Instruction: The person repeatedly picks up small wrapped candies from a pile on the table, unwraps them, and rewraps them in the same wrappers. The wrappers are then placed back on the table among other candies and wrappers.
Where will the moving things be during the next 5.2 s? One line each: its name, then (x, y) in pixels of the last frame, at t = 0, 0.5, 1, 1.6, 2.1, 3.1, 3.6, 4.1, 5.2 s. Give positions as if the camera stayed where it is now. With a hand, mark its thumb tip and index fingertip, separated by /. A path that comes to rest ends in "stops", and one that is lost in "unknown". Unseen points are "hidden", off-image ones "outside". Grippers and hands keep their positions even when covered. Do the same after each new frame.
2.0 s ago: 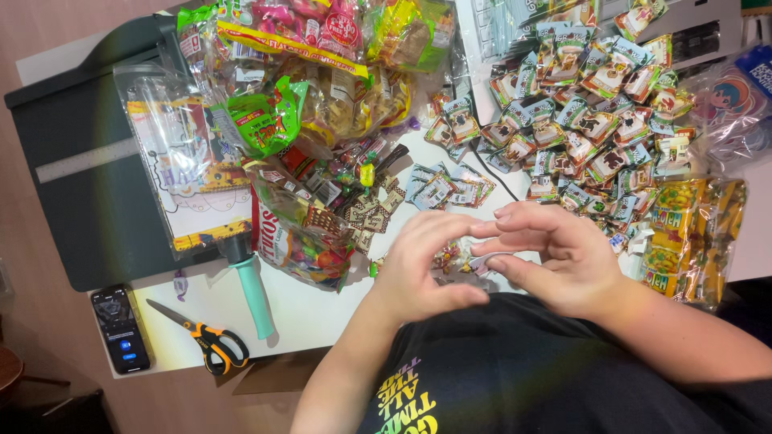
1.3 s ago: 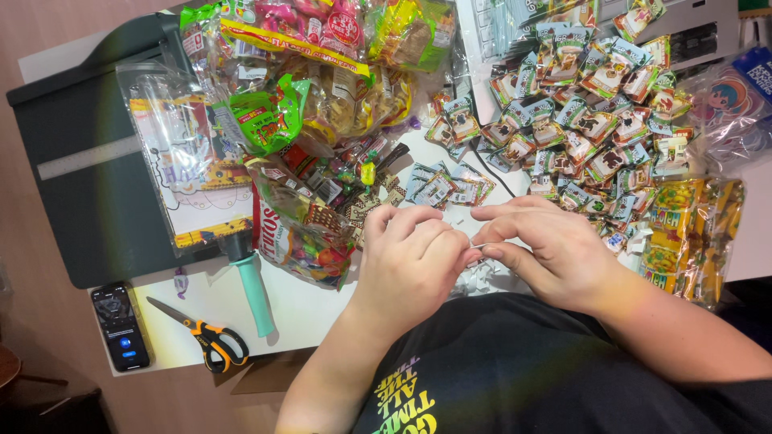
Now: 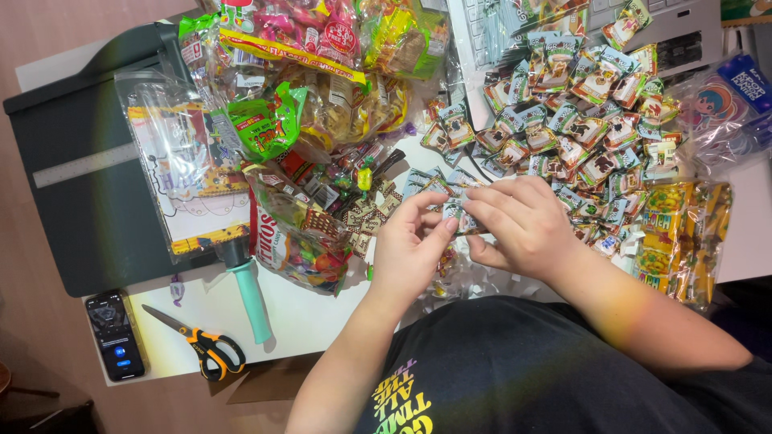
small printed paper candy pouch: (456, 213) (464, 222) (471, 218) (473, 223) (519, 158) hidden hidden hidden hidden
small printed paper candy pouch: hidden hidden hidden hidden hidden (462, 202) (469, 214) (461, 226) (460, 225)
stack of flat printed paper pouches: (429, 186) (429, 186) (429, 186) (429, 186) (429, 186) (442, 212) (432, 218) (423, 233) (423, 233)
left hand: (451, 222)/(445, 201) (451, 210)/(455, 215) (457, 223)/(449, 235) (453, 201)/(450, 216) (452, 158)/(443, 132) (444, 223)/(430, 197) (432, 235)/(426, 201) (475, 253)/(456, 205) (472, 242)/(456, 203)
right hand: (466, 234)/(465, 205) (466, 233)/(465, 212) (469, 227)/(474, 205) (487, 223)/(481, 214) (539, 168)/(538, 156) (470, 219)/(481, 192) (490, 217)/(491, 211) (479, 209)/(465, 215) (476, 224)/(468, 215)

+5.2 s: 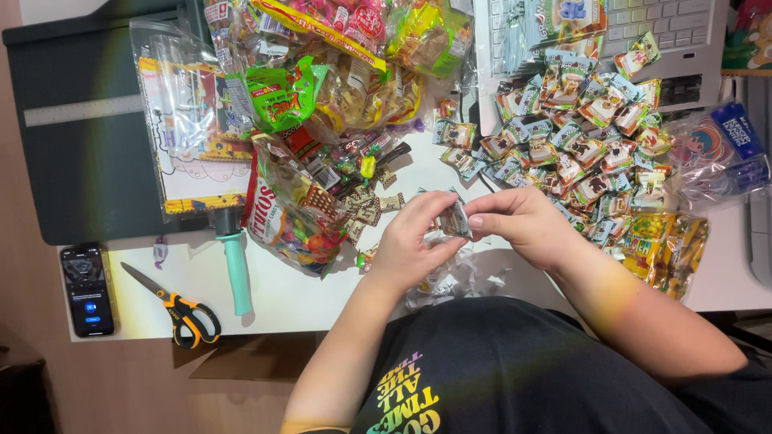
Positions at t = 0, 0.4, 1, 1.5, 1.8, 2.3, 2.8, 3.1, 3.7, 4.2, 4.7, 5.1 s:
small printed paper candy pouch: (455, 219) (460, 210) (454, 235) (452, 226) (430, 201) (408, 208) (412, 190) (434, 188) (454, 202) (466, 241) (475, 231) (473, 206)
purple wrapped candy: (415, 125) (415, 125) (415, 125) (415, 125) (415, 125) (421, 133) (427, 141) (472, 176) (469, 197) (475, 232) (481, 214) (485, 202)
left hand: (465, 236)/(455, 197) (464, 223)/(463, 190) (460, 251)/(471, 215) (453, 245)/(463, 205) (430, 220)/(422, 183) (422, 213)/(408, 184) (420, 205)/(402, 181) (439, 201)/(424, 176) (466, 215)/(450, 184) (450, 252)/(485, 241) (461, 238)/(489, 228) (466, 223)/(473, 183)
right hand: (470, 221)/(463, 212) (476, 210)/(474, 198) (473, 247)/(467, 239) (465, 239)/(486, 229) (461, 175)/(450, 166) (414, 139)/(405, 130) (446, 149)/(446, 147) (501, 170)/(500, 173) (481, 192)/(481, 188) (493, 268)/(476, 234) (484, 252)/(475, 228) (512, 229)/(487, 205)

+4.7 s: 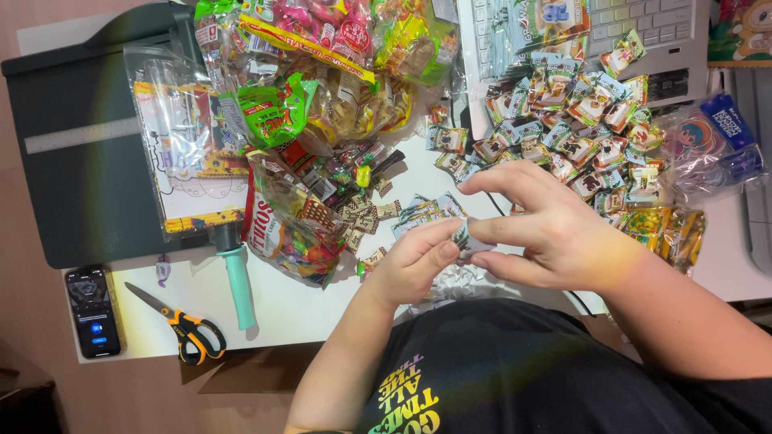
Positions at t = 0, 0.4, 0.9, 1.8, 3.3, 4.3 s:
small printed paper candy pouch: (468, 239) (464, 213) (465, 214) (473, 220) (442, 216) (465, 243)
purple wrapped candy: (470, 223) (474, 210) (475, 214) (482, 221) (452, 217) (475, 237)
left hand: (454, 246)/(482, 234) (459, 231)/(464, 191) (465, 231)/(457, 194) (471, 233)/(465, 200) (434, 233)/(443, 195) (454, 251)/(479, 222)
right hand: (477, 259)/(467, 235) (504, 235)/(478, 213) (512, 256)/(473, 209) (492, 214)/(489, 208) (484, 257)/(463, 259) (473, 260)/(476, 238)

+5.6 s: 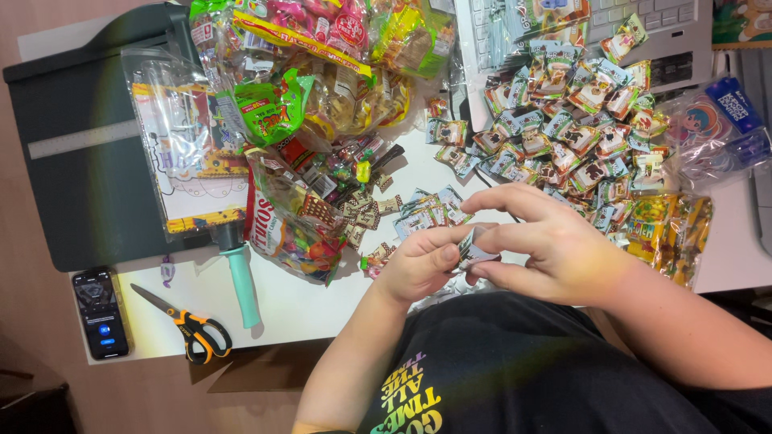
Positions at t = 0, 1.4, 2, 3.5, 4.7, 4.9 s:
small printed paper candy pouch: (473, 246) (476, 252) (485, 262) (479, 262) (481, 236) (474, 226)
left hand: (456, 252)/(495, 233) (468, 261)/(487, 234) (459, 268)/(496, 249) (459, 268)/(498, 217) (465, 235)/(468, 230) (449, 233)/(454, 191)
right hand: (477, 269)/(483, 254) (481, 276)/(489, 251) (495, 289)/(498, 210) (485, 272)/(495, 218) (502, 263)/(468, 210) (477, 249)/(469, 205)

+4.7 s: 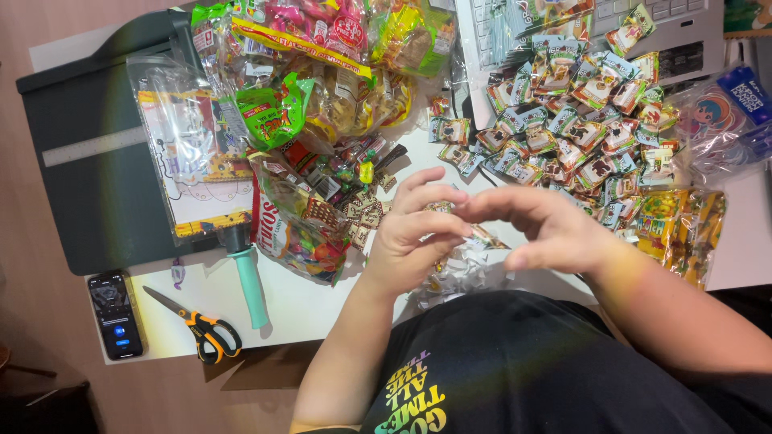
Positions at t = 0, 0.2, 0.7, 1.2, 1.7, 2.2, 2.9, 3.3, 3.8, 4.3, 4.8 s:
small printed paper candy pouch: (482, 235) (476, 225) (465, 208) (465, 218) (471, 219) (470, 208) (463, 153) stops
small printed paper candy pouch: hidden hidden hidden hidden hidden hidden hidden (461, 211) (478, 200) (453, 206) (395, 177)
left hand: (465, 236)/(468, 230) (449, 233)/(454, 191) (458, 215)/(452, 213) (453, 209)/(453, 223) (463, 225)/(445, 238) (459, 218)/(449, 229) (443, 159)/(434, 168) (427, 226)/(420, 192) (421, 200)/(415, 188) (472, 218)/(428, 183) (416, 192)/(396, 166)
right hand: (504, 263)/(469, 209) (479, 248)/(470, 204) (471, 212)/(471, 192) (470, 220)/(467, 208) (469, 238)/(471, 210) (470, 219)/(473, 197) (467, 217)/(468, 199) (458, 226)/(472, 211) (491, 210)/(494, 198) (467, 213)/(474, 212) (444, 223)/(442, 215)

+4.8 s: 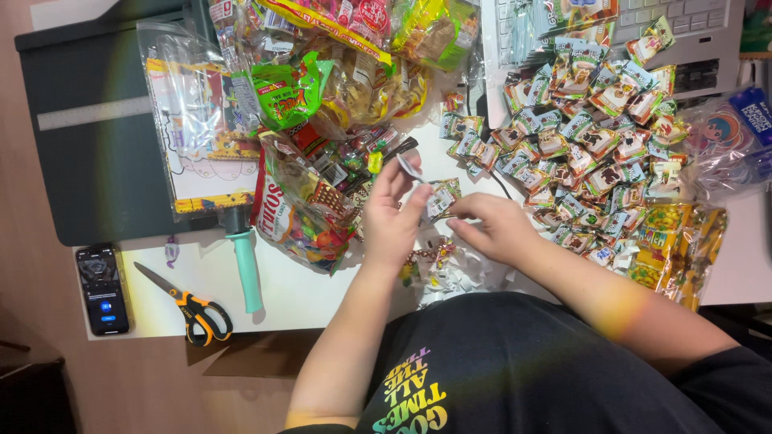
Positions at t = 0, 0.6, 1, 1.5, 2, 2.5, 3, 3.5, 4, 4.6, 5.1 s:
small printed paper candy pouch: (409, 168) (413, 177) (425, 190) (418, 182) (456, 229) (465, 243) (473, 243) (471, 220) (482, 210) (479, 216) (484, 219)
brown and cream wrapped candy: hidden hidden hidden (433, 202) (506, 174) (481, 232) (481, 224) (482, 215) (482, 208) hidden hidden
left hand: (429, 185)/(410, 157) (404, 176)/(413, 159) (418, 195)/(433, 170) (435, 203)/(420, 168) (440, 230)/(483, 227) (445, 251)/(486, 249) (459, 253)/(482, 258) (490, 241)/(483, 197) (489, 230)/(473, 191) (491, 231)/(481, 205) (483, 223)/(481, 196)
right hand: (453, 219)/(451, 211) (441, 261)/(454, 251) (422, 236)/(436, 234) (419, 214)/(432, 221) (527, 172)/(536, 150) (508, 231)/(502, 227) (482, 268)/(487, 252) (508, 217)/(491, 212) (503, 213)/(491, 203) (491, 202)/(485, 205) (486, 203)/(488, 206)

